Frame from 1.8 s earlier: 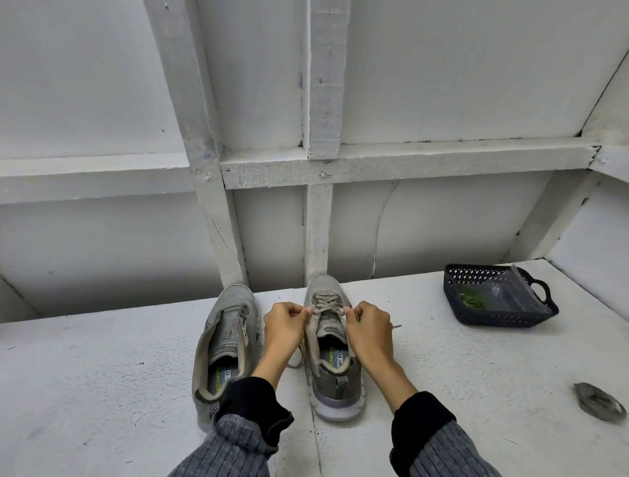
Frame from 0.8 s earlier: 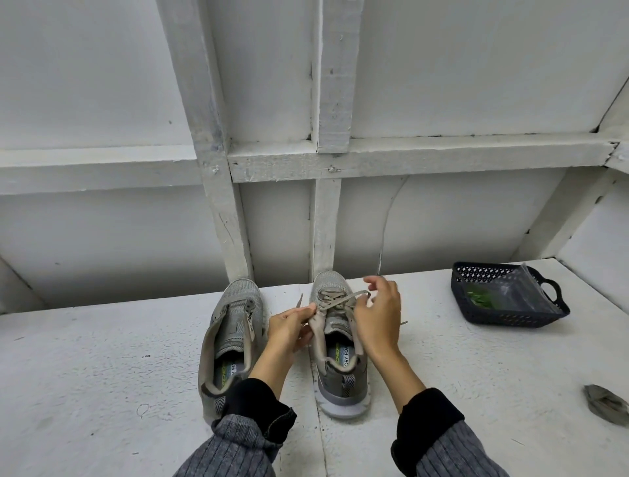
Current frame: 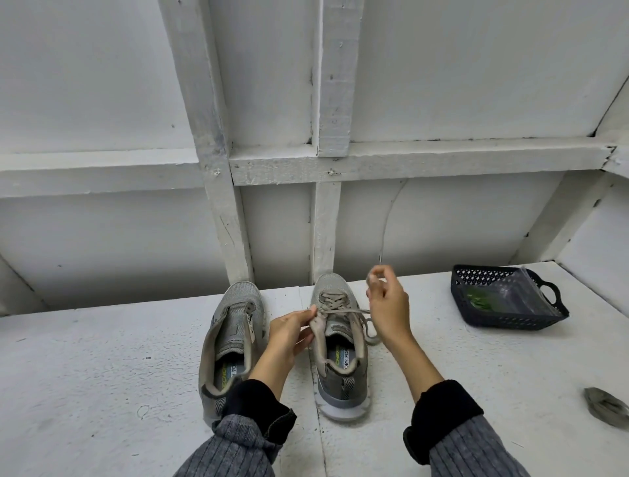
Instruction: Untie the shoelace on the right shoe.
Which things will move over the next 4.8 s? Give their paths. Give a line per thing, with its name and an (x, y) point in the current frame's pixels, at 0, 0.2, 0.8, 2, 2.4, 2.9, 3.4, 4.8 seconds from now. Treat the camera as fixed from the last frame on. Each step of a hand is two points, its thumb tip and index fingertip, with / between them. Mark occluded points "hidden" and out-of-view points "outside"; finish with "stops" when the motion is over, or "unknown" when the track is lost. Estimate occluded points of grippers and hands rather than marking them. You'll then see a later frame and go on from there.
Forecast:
grey shoelace: (344, 309) (333, 302) (354, 311) (340, 305) (340, 305) (348, 308) stops
left hand: (316, 307)/(316, 311) (318, 309)/(319, 312) (316, 308)/(316, 313) (319, 308)/(320, 319) (317, 307)/(317, 319) (346, 302)/(350, 300) (345, 305)/(350, 307) (349, 309)/(348, 307)
right hand: (374, 273)/(368, 279) (337, 299)/(335, 295) (393, 270)/(383, 276) (365, 312)/(366, 330) (368, 309)/(363, 327) (370, 312)/(367, 329) stops

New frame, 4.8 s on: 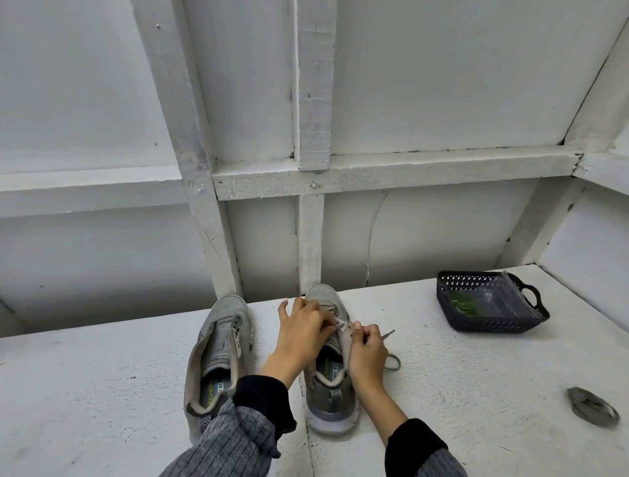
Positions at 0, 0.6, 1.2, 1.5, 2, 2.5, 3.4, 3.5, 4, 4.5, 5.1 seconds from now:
grey shoelace: (335, 318) (317, 314) (326, 313) (333, 316) (314, 314) (321, 314) (325, 314) (325, 314) (323, 315) (312, 315) (326, 316)
left hand: (336, 319)/(335, 317) (261, 288)/(266, 288) (312, 303)/(317, 304) (338, 316)/(336, 318) (279, 278)/(287, 284) (297, 320)/(298, 319) (313, 314)/(313, 315) (312, 314)/(312, 318) (307, 316)/(306, 322) (304, 321)/(301, 327) (302, 321)/(300, 330)
right hand: (358, 322)/(355, 338) (359, 322)/(357, 338) (356, 320)/(355, 337) (356, 320)/(355, 336) (356, 320)/(355, 338) (353, 320)/(354, 337) (341, 315)/(344, 314) (344, 316)/(346, 317) (345, 318)/(346, 320) (313, 313)/(309, 307) (360, 318)/(356, 320)

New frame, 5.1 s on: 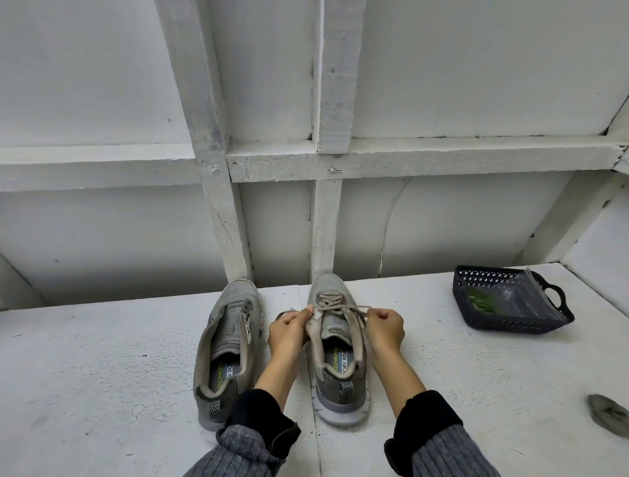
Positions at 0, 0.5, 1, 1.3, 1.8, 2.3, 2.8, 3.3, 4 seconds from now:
grey shoelace: (337, 306) (325, 304) (326, 303) (347, 306) (335, 304) (341, 304) (342, 307) (333, 304) (346, 308)
left hand: (313, 310)/(311, 320) (313, 309)/(311, 319) (312, 309)/(311, 320) (313, 309)/(312, 320) (315, 309)/(315, 317) (312, 311)/(311, 321) (313, 311)/(313, 322) (318, 310)/(316, 319) (335, 295)/(338, 302)
right hand: (373, 310)/(369, 312) (329, 306)/(324, 301) (336, 293)/(332, 297) (388, 264)/(382, 269) (345, 287)/(343, 279) (363, 270)/(358, 276) (365, 319)/(360, 323) (348, 305)/(354, 318) (364, 303)/(364, 322)

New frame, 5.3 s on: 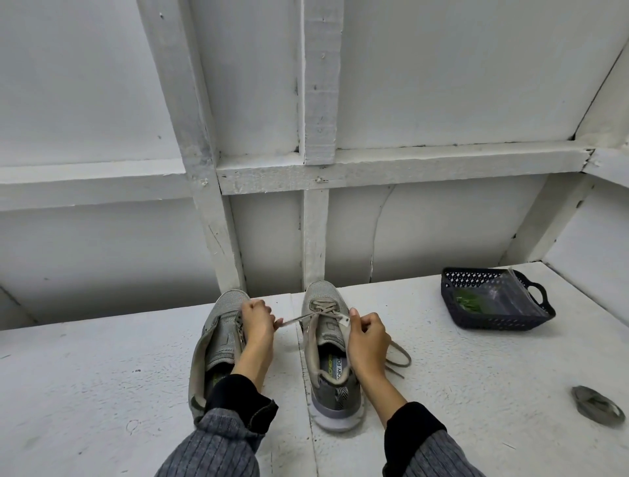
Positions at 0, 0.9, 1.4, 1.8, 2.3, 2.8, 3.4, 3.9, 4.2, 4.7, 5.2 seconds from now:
left hand: (262, 308)/(265, 302) (275, 278)/(283, 289) (295, 318)/(285, 317) (323, 312)/(320, 313) (316, 309)/(316, 308) (306, 309)/(306, 315) (301, 311)/(301, 316) (298, 316)/(301, 320) stops
right hand: (354, 308)/(354, 328) (356, 308)/(355, 328) (355, 308)/(355, 329) (349, 310)/(352, 324) (336, 312)/(338, 316) (351, 309)/(354, 318) (337, 312)/(342, 320) (308, 313)/(304, 307) (328, 302)/(323, 304) (320, 302)/(312, 301) (331, 292)/(326, 295)

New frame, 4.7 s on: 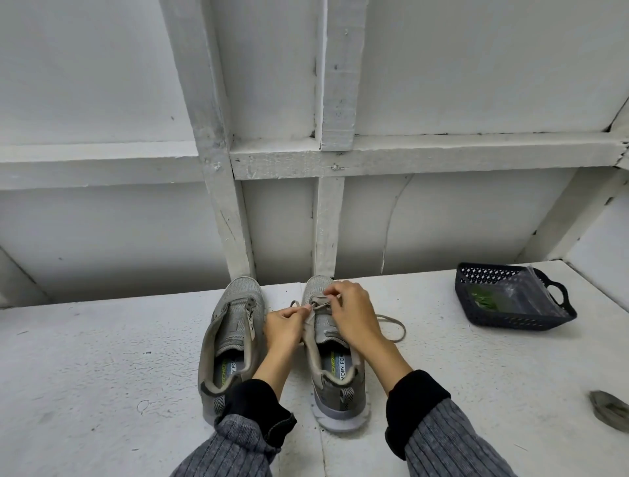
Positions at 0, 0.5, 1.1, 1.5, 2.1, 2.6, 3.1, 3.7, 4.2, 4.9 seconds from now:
grey shoelace: (324, 303) (328, 302) (329, 306) (320, 306) (341, 309) (341, 310) (333, 307) (330, 303) (336, 305) (324, 301)
left hand: (310, 307)/(312, 312) (307, 307)/(309, 310) (308, 307)/(310, 311) (309, 309)/(311, 313) (309, 308)/(310, 311) (306, 309)/(308, 313) (310, 306)/(310, 315) (308, 307)/(309, 313) (333, 307)/(333, 300) (303, 288)/(301, 282)
right hand: (331, 293)/(323, 292) (343, 283)/(338, 286) (357, 304)/(346, 301) (323, 306)/(321, 309) (344, 269)/(349, 281) (364, 281)/(360, 288) (364, 301)/(367, 302) (359, 304)/(357, 321) stops

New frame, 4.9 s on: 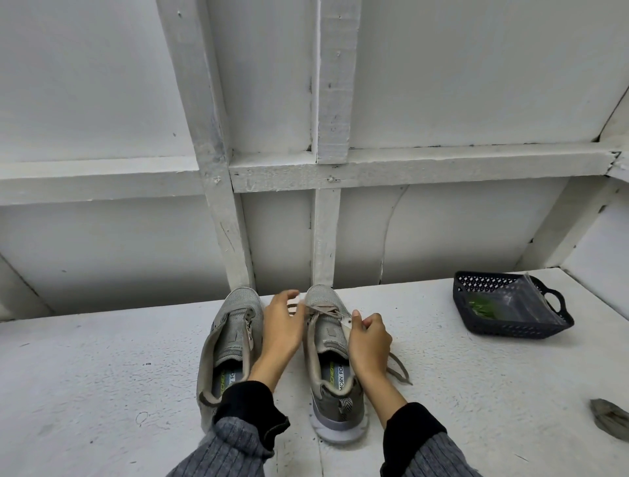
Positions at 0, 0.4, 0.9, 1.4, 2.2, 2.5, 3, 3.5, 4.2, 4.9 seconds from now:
grey shoelace: (322, 311) (333, 313) (315, 308) (333, 313) (310, 317) (320, 312) (330, 313) (325, 313) (312, 316) (320, 312)
left hand: (301, 298)/(299, 292) (331, 312)/(329, 314) (263, 282)/(269, 281) (329, 306)/(329, 303) (275, 279)/(285, 285) (306, 312)/(303, 311) (312, 311)/(312, 312) (304, 317)/(304, 317) (307, 323)/(312, 320) (306, 320)/(311, 317)
right hand: (358, 310)/(358, 328) (357, 309)/(358, 329) (357, 310)/(359, 331) (355, 312)/(358, 333) (357, 314)/(360, 335) (357, 315)/(359, 334) (345, 316)/(347, 325) (351, 315)/(353, 320) (322, 313)/(318, 316) (326, 305)/(320, 303)

